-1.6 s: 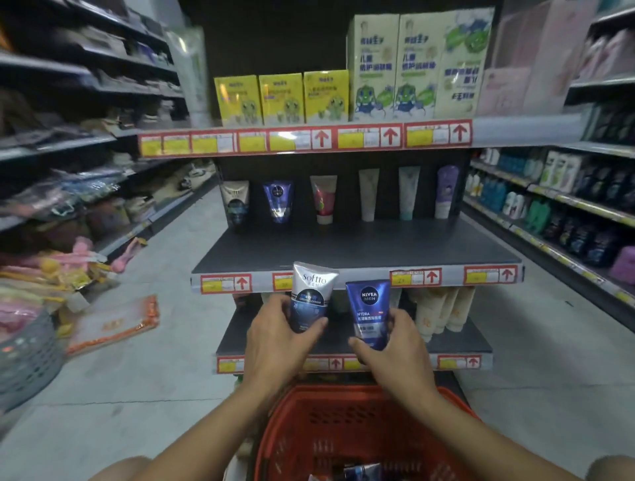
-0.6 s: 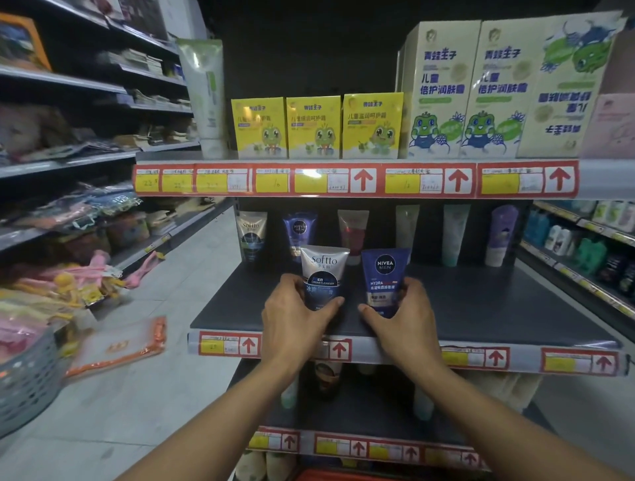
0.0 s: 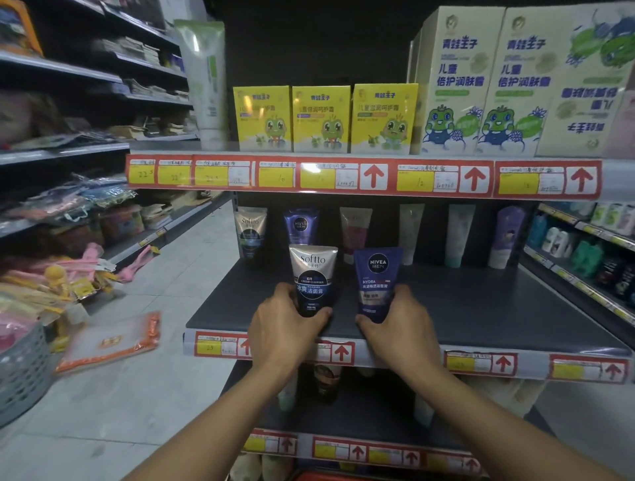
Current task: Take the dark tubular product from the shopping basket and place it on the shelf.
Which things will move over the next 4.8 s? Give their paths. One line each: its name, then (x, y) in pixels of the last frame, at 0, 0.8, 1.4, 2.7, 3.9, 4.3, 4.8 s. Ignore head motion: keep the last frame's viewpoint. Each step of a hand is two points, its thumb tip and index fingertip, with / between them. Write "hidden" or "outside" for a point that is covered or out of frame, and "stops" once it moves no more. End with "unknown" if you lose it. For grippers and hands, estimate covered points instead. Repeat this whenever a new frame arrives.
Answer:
silver and dark blue Softto tube: (313, 279) (248, 245) stops
dark blue Nivea tube: (377, 282) (300, 246) (299, 244) stops
left hand: (330, 305)/(297, 292) (264, 274)/(237, 264) (259, 265)/(240, 256) (246, 286)/(237, 276) outside/(389, 479) outside outside
right hand: (358, 317)/(384, 296) (282, 280)/(303, 264) (286, 275)/(300, 259) (305, 299)/(320, 268) outside outside outside

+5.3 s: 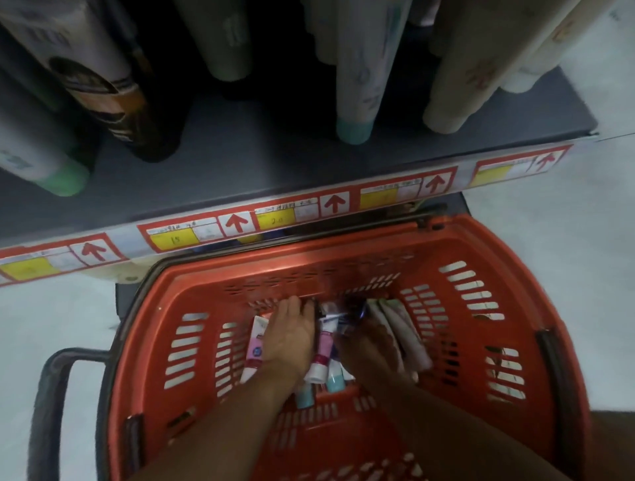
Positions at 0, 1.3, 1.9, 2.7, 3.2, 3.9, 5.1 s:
silver and dark blue Softto tube: (325, 311) (286, 332) (238, 375) hidden hidden hidden hidden
dark blue Nivea tube: (351, 315) (364, 304) (384, 323) hidden hidden hidden hidden
left hand: (302, 324)/(310, 301) (310, 371)/(283, 352) (296, 447)/(243, 398) unknown
right hand: (337, 355)/(351, 362) (358, 360)/(387, 339) (365, 404)/(399, 368) unknown

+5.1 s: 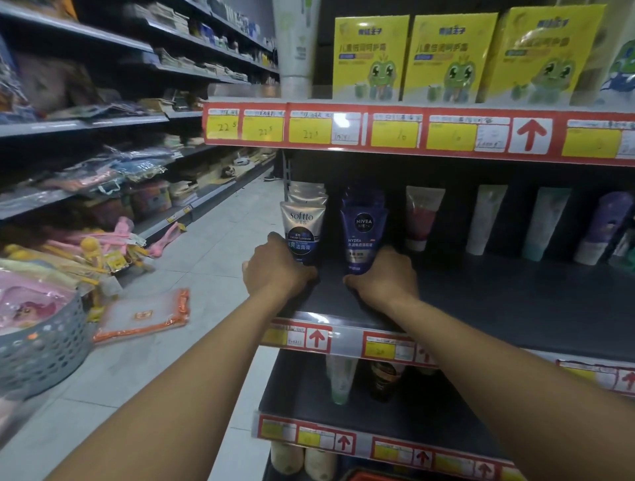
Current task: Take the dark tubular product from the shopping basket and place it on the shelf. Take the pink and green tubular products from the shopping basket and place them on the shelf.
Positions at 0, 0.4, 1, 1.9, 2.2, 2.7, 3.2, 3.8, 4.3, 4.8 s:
left hand: (321, 266)/(284, 245) (325, 261)/(286, 245) (315, 261)/(287, 240) (306, 266)/(275, 241) (317, 282)/(304, 264) (438, 323)/(425, 290) (519, 465)/(505, 430) outside outside outside
right hand: (343, 278)/(371, 258) (349, 274)/(370, 254) (346, 270)/(366, 252) (362, 278)/(379, 255) (408, 283)/(412, 262) (513, 323)/(514, 300) (586, 467)/(582, 460) outside outside outside

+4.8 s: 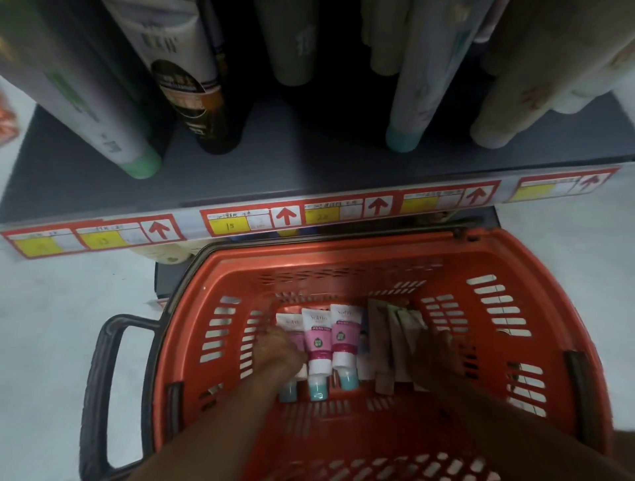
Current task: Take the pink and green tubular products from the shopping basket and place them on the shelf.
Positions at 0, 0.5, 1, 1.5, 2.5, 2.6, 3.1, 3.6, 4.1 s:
pink and white tube with blue sticker: (292, 335) (295, 344) (297, 352) (298, 342) hidden hidden hidden hidden hidden
pale green tube: (413, 332) (404, 331) (404, 327) (441, 323) hidden hidden hidden hidden hidden
left hand: (309, 350)/(272, 332) (312, 366)/(302, 360) (312, 363)/(307, 344) (322, 371)/(302, 330) unknown
right hand: (416, 345)/(430, 330) (395, 361)/(412, 329) (394, 352)/(409, 331) (395, 363)/(439, 314) unknown

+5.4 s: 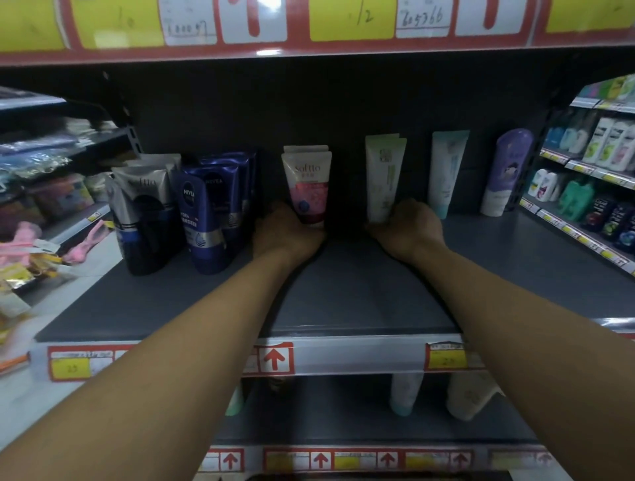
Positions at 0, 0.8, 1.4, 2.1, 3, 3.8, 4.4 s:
left hand: (328, 221)/(294, 214) (326, 257)/(310, 238) (319, 375)/(313, 345) outside outside outside outside
right hand: (368, 226)/(395, 218) (410, 249)/(416, 247) (447, 366)/(441, 344) outside outside outside outside

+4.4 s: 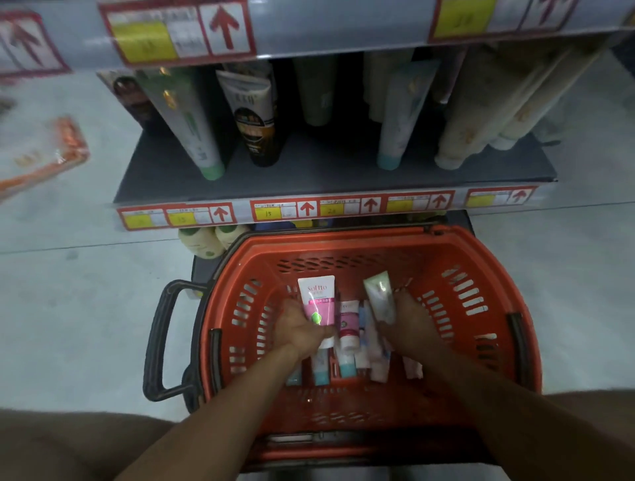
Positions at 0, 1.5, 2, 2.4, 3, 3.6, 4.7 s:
pink and white tube with green sticker: (319, 307) outside outside outside outside outside outside
pale green tube: (381, 300) outside outside outside outside outside outside
left hand: (337, 331)/(307, 312) (377, 55)/outside outside outside outside outside outside
right hand: (377, 323)/(392, 302) outside outside outside outside outside outside

